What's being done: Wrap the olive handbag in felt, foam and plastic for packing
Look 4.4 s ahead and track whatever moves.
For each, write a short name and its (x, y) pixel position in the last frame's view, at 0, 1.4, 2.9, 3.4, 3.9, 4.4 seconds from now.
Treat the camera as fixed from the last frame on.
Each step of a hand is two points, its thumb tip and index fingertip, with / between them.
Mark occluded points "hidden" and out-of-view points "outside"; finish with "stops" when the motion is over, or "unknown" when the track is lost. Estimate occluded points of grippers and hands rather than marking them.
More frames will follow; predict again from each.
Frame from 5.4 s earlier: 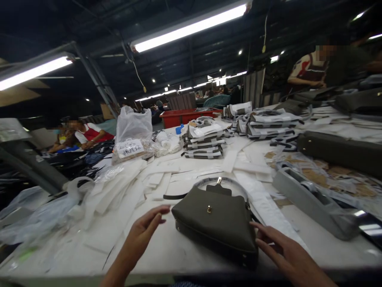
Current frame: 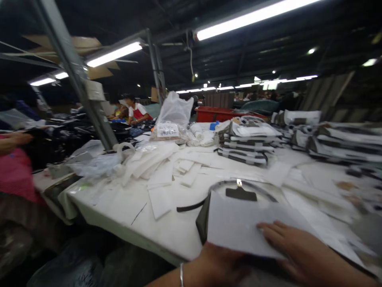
olive handbag: (245, 227) (245, 224) (251, 222) (253, 225) (251, 224) (250, 224)
left hand: (250, 274)/(255, 246) (252, 275)/(257, 246) (268, 270)/(263, 258) (246, 232)/(246, 208) (244, 227)/(245, 212) (243, 229)/(246, 216)
right hand: (280, 251)/(257, 230) (256, 247)/(240, 222) (260, 243)/(240, 219) (257, 239)/(244, 218) (257, 236)/(248, 228) (257, 237)/(248, 229)

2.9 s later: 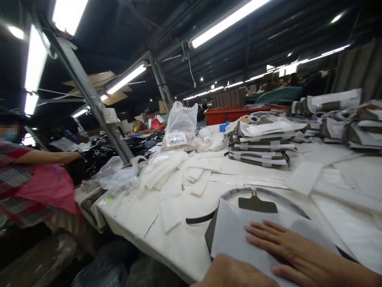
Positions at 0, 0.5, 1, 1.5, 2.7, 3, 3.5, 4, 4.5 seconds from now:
olive handbag: (266, 243) (270, 246) (267, 245) (266, 245) (262, 242) (264, 240) (260, 221) (261, 226) (258, 221)
grey felt sheet: (269, 243) (274, 247) (271, 246) (270, 246) (265, 242) (267, 239) (262, 222) (263, 227) (260, 223)
left hand: outside (261, 254)/(259, 224) (258, 247)/(260, 229) (257, 250)/(262, 233) (255, 273)/(260, 234) (250, 250)/(260, 238) (250, 219)/(248, 208) (249, 216)/(251, 213) (254, 220)/(245, 217)
right hand: (279, 272)/(250, 238) (277, 265)/(257, 236) (276, 260)/(265, 249) (276, 262)/(265, 250) outside/(261, 239) (286, 264)/(265, 244) (290, 232)/(278, 211) (282, 235)/(274, 225) (274, 217)/(279, 225)

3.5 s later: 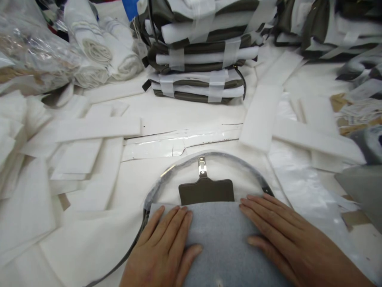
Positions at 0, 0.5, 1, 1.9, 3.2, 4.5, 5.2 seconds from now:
olive handbag: (215, 251) (216, 257) (213, 261) (214, 264) outside outside outside
grey felt sheet: (218, 251) (219, 257) (217, 268) (219, 270) outside outside outside
left hand: (199, 246)/(194, 215) (196, 247)/(198, 224) (206, 262)/(189, 244) (202, 250)/(188, 234) outside/(228, 286) outside/(223, 282) outside
right hand: (253, 242)/(239, 211) (243, 251)/(229, 223) (241, 253)/(241, 240) (234, 232)/(246, 235) (191, 230)/(185, 220) outside/(206, 278) (239, 285)/outside

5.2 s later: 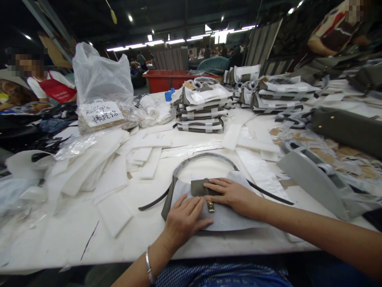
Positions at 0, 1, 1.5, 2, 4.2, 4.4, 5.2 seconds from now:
grey felt sheet: (220, 209) (220, 205) (221, 203) (216, 205) hidden (212, 201) (208, 202)
white foam strip: (232, 136) (232, 136) (228, 131) (210, 204) hidden (207, 200) (207, 199)
narrow white foam strip: hidden hidden hidden hidden hidden (366, 236) (228, 226)
right hand: (220, 202)/(204, 199) (212, 175)/(213, 174) (232, 137)/(236, 122) (225, 217)/(204, 208) unknown

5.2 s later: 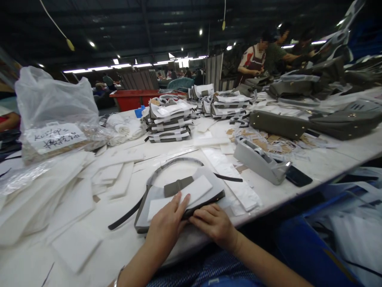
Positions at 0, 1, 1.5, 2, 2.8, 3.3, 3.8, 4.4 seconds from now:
olive handbag: (178, 199) (184, 200) (181, 199) (181, 202) (174, 199) (171, 198) (169, 196) (172, 197)
grey felt sheet: (179, 199) (187, 200) (183, 202) (177, 204) (171, 201) (167, 200) (165, 198) (172, 197)
white foam strip: (180, 198) (185, 200) (181, 200) (176, 201) (167, 199) (163, 198) (161, 197) (168, 195)
narrow white foam strip: (194, 212) (189, 221) (204, 211) (210, 203) (199, 193) (197, 191) (196, 188) (200, 191)
translucent plastic strip: hidden hidden hidden hidden (240, 188) (239, 188) (239, 183) (214, 236)
left hand: (180, 217)/(188, 196) (192, 213)/(199, 198) (190, 212)/(200, 196) (193, 214)/(197, 197) (184, 206)/(183, 190) (182, 205)/(181, 189) (179, 203)/(178, 187) (184, 204)/(186, 188)
right hand: (197, 223)/(190, 221) (228, 223)/(221, 215) (228, 212)/(224, 204) (222, 219)/(214, 202) (234, 183)/(231, 184) (233, 175)/(234, 176) (233, 171)/(230, 174) (198, 201)/(189, 192)

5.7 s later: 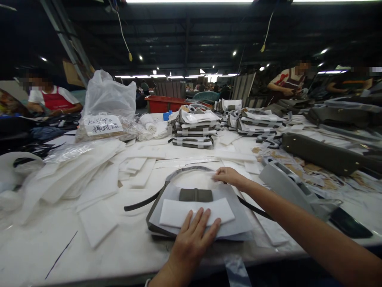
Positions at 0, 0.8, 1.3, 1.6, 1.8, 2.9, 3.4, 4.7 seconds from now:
translucent plastic strip: (236, 267) (235, 236) (239, 233) (235, 235) (234, 234) (242, 237) (245, 243) (242, 265)
left hand: (208, 231)/(220, 221) (210, 222)/(219, 207) (222, 229)/(228, 215) (221, 227)/(226, 214) (220, 227)/(224, 213) (231, 236)/(227, 210) (230, 238)/(228, 211) (223, 226)/(227, 211)
right hand: (212, 177)/(213, 178) (242, 229)/(225, 223) (231, 196)/(225, 201) (207, 194)/(203, 189) (209, 192)/(212, 194) (247, 233)/(236, 227) (264, 245)/(241, 232) outside

